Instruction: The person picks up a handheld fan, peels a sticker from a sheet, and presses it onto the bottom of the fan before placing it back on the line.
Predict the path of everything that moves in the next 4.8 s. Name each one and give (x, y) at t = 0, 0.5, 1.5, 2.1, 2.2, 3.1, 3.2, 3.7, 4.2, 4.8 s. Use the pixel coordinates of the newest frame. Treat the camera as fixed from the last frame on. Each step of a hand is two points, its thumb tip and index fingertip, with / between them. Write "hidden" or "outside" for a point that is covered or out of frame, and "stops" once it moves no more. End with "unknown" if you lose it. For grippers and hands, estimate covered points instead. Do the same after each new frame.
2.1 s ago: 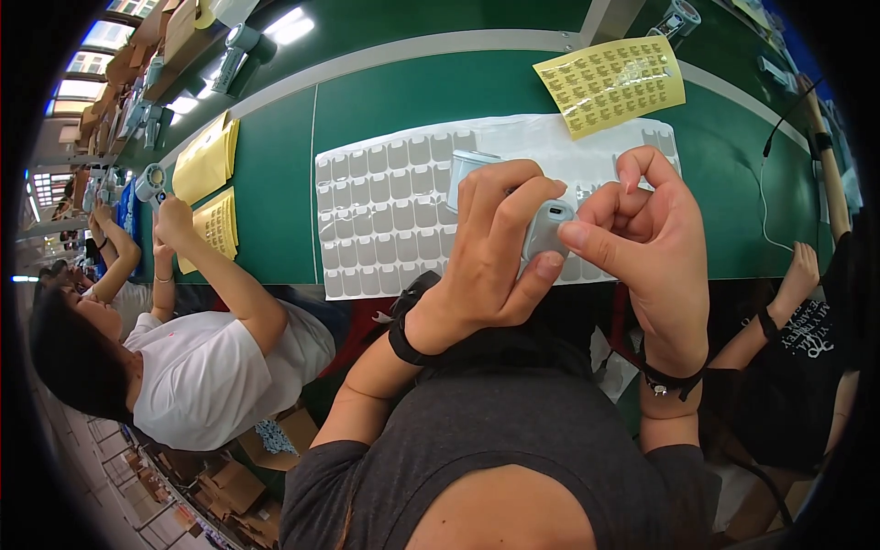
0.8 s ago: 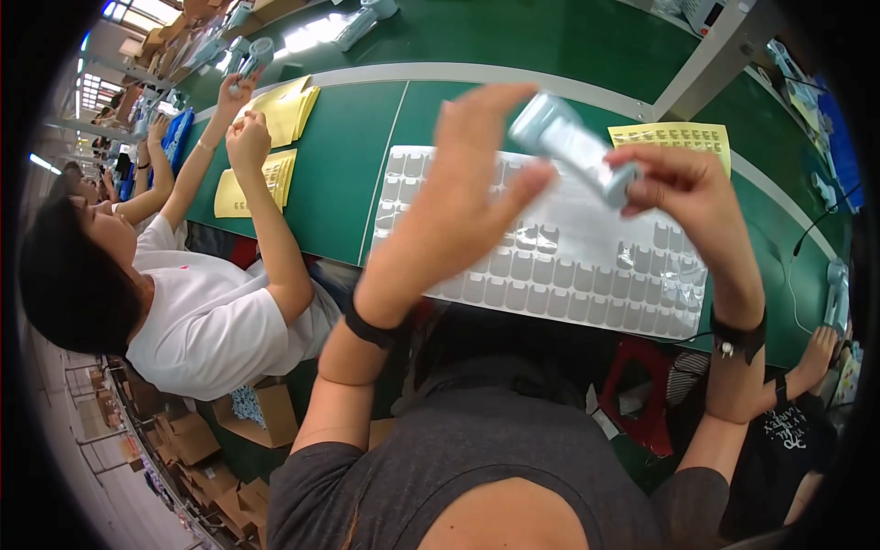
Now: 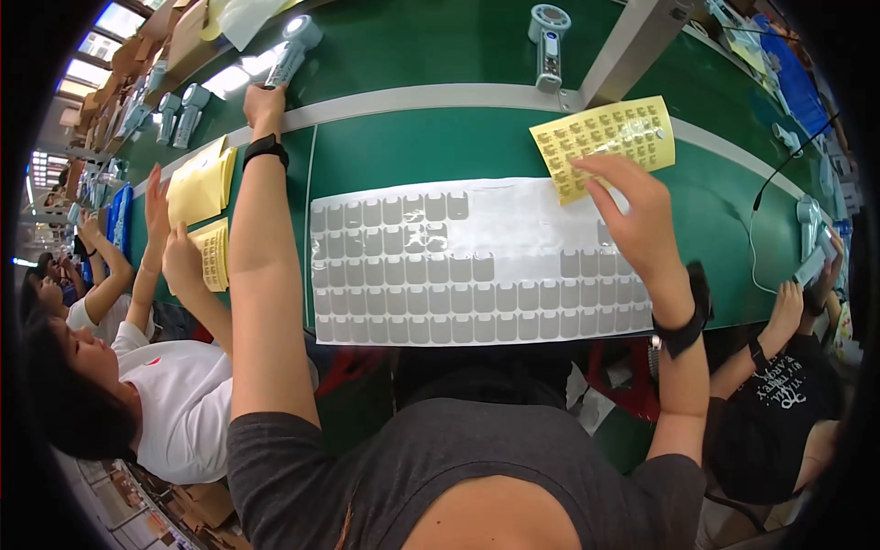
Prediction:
light blue handheld fan: (290, 54) (306, 74) (525, 290) (525, 303) (525, 302) (512, 289) (543, 262) (468, 39) (504, 48) (504, 48)
light blue handheld fan: hidden hidden hidden hidden hidden hidden hidden hidden (270, 94) (290, 66)
gray sticker: hidden (591, 264) (605, 303) (548, 304) (549, 304) (568, 292) (607, 263) hidden hidden hidden
left hand: (284, 81)/(263, 88) (292, 32)/(262, 31) (549, 311)/(552, 245) (548, 333)/(553, 255) (549, 333)/(554, 255) (566, 320)/(508, 236) (564, 326)/(524, 248) (525, 358)/(534, 315) (529, 305)/(503, 231) (328, 81)/(294, 75)
right hand: (595, 186)/(581, 166) (587, 262)/(587, 251) (615, 296)/(628, 261) (570, 295)/(613, 255) (571, 296)/(614, 255) (586, 281)/(556, 240) (615, 256)/(575, 229) (481, 61)/(453, 52) (529, 157)/(516, 118) (560, 265)/(562, 230)

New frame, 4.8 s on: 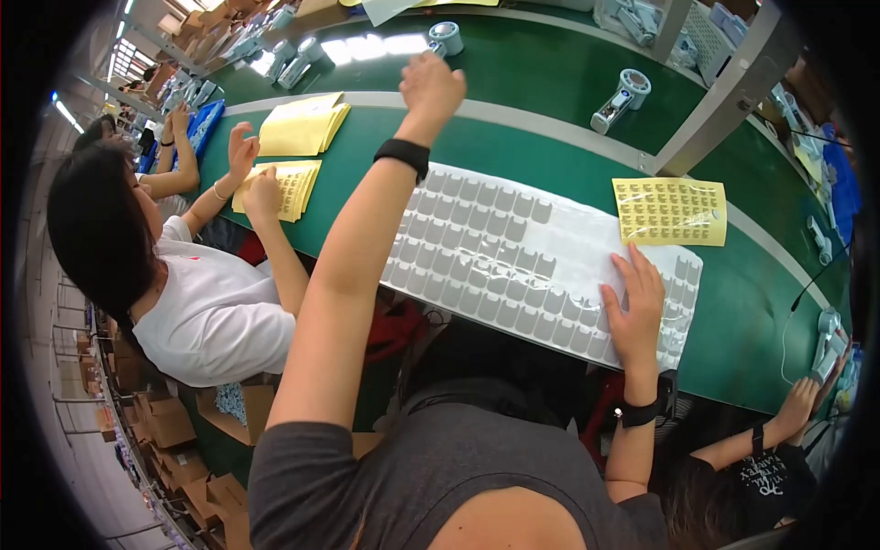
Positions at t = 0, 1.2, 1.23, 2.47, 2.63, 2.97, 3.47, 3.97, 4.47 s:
light blue handheld fan: (436, 47) (559, 255) (565, 255) (592, 274) (590, 282) (601, 297) (603, 295) (604, 294) (597, 280)
gray sticker: hidden hidden hidden (612, 314) (628, 326) (604, 325) (603, 318) stops
left hand: (458, 73)/(428, 57) (547, 256)/(550, 203) (546, 257)/(555, 205) (606, 329)/(596, 247) (608, 326)/(602, 261) (591, 339)/(616, 281) (590, 341)/(616, 281) (596, 340)/(616, 283) (600, 337)/(611, 266)
right hand: (609, 288)/(619, 258) (601, 310)/(616, 281) (597, 311)/(612, 282) (606, 317)/(615, 312) (639, 325)/(657, 317) (617, 324)/(663, 290) (616, 319)/(667, 292) (613, 316)/(666, 291) (621, 299)/(648, 265)

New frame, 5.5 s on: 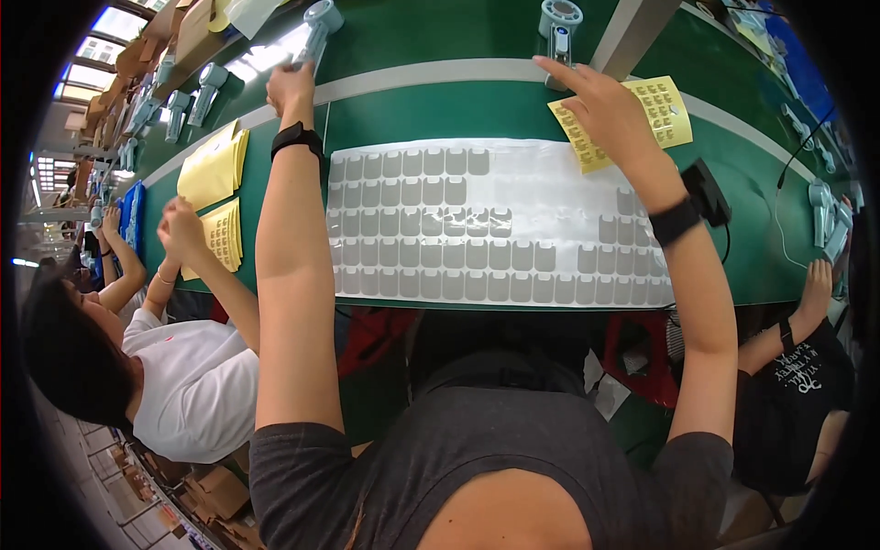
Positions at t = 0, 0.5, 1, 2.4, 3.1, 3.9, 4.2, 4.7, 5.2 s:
light blue handheld fan: (560, 39) (578, 50) (578, 50) (578, 50) (578, 50) (578, 50) (578, 50) hidden hidden
light blue handheld fan: (314, 39) (325, 63) (441, 141) (506, 222) (521, 223) (488, 186) (506, 9) (545, 11) (573, 52)
light blue handheld fan: (206, 94) (206, 94) (206, 94) (206, 94) (206, 94) (206, 94) (206, 94) (305, 31) (402, 63)
gray sticker: (500, 220) (500, 220) (500, 223) (548, 215) (543, 216) (555, 165) hidden hidden hidden
left hand: (311, 62)/(290, 71) (286, 27)/(259, 29) (474, 121)/(430, 81) (538, 260)/(540, 152) (547, 249)/(531, 159) (573, 196)/(526, 78) (386, 18)/(341, 9) (303, 51)/(285, 55) (372, 15)/(333, 1)
right hand: (575, 98)/(552, 76) (520, 225)/(518, 208) (518, 227)/(517, 218) (565, 210)/(624, 167) (558, 210)/(619, 175) (564, 165)/(539, 107) (533, 56)/(509, 34) (555, 68)/(540, 57) (574, 257)/(566, 245)

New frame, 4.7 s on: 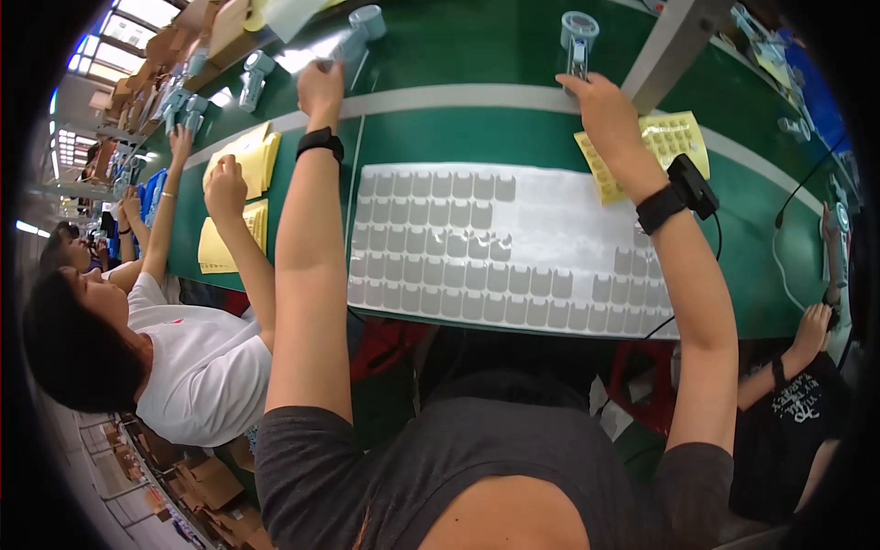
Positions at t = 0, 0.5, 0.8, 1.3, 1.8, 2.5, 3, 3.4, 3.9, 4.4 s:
light blue handheld fan: (577, 47) (603, 90) stops
light blue handheld fan: (349, 44) (462, 94) (600, 175) (603, 212) (607, 242) (606, 240) (605, 232) (643, 214) (669, 196) (575, 38)
light blue handheld fan: (253, 81) (253, 81) (253, 81) (253, 81) (253, 81) (253, 81) (253, 81) (253, 81) (253, 81) (381, 32)
gray sticker: (561, 283) (561, 283) (587, 283) (593, 273) (631, 270) (620, 259) (611, 247) (598, 224) (576, 164) hidden
left hand: (343, 63)/(325, 65) (422, 39)/(385, 20) (538, 121)/(491, 62) (593, 218)/(577, 156) (585, 292)/(614, 209) (591, 285)/(612, 202) (594, 265)/(601, 200) (579, 231)/(587, 183) (543, 144)/(526, 89) (399, 57)/(360, 51)
right hand: (583, 101)/(569, 90) (590, 285)/(584, 273) (580, 288)/(580, 278) (596, 282)/(606, 276) (628, 259)/(677, 234) (626, 251)/(681, 241) (615, 245)/(673, 237) (600, 221)/(620, 172) (542, 199)/(561, 122) (544, 63)/(528, 52)

